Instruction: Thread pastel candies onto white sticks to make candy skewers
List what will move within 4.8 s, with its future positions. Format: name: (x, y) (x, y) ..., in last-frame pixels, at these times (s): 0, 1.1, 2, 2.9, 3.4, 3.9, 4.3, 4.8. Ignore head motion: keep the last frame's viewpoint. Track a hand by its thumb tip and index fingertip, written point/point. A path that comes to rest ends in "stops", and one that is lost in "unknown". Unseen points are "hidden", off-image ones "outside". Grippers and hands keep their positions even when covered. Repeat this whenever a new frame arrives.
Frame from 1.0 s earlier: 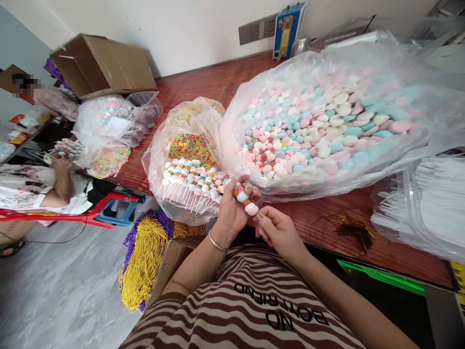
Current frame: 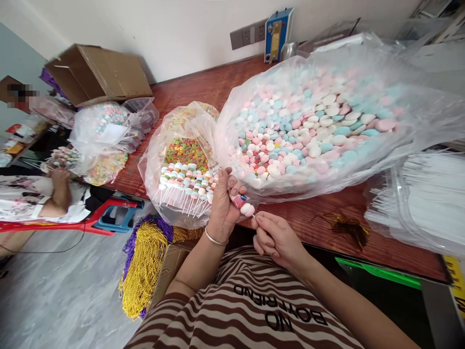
pastel candy skewer in clear wrapper: (239, 200) (242, 191) (247, 191) (248, 191) (253, 185) (242, 199) (252, 190) (244, 185)
left hand: (221, 165)/(229, 170) (230, 173)/(241, 181) (243, 179)/(245, 177) (244, 177)/(247, 176) (252, 190)/(251, 181) (226, 170)/(232, 161) (252, 184)/(259, 184) (264, 194)/(271, 198)
right hand: (256, 215)/(253, 227) (257, 211)/(254, 222) (263, 209)/(255, 218) (260, 212)/(256, 217) (269, 209)/(262, 205) (258, 215)/(254, 228) (262, 208)/(258, 214) (259, 206)/(256, 216)

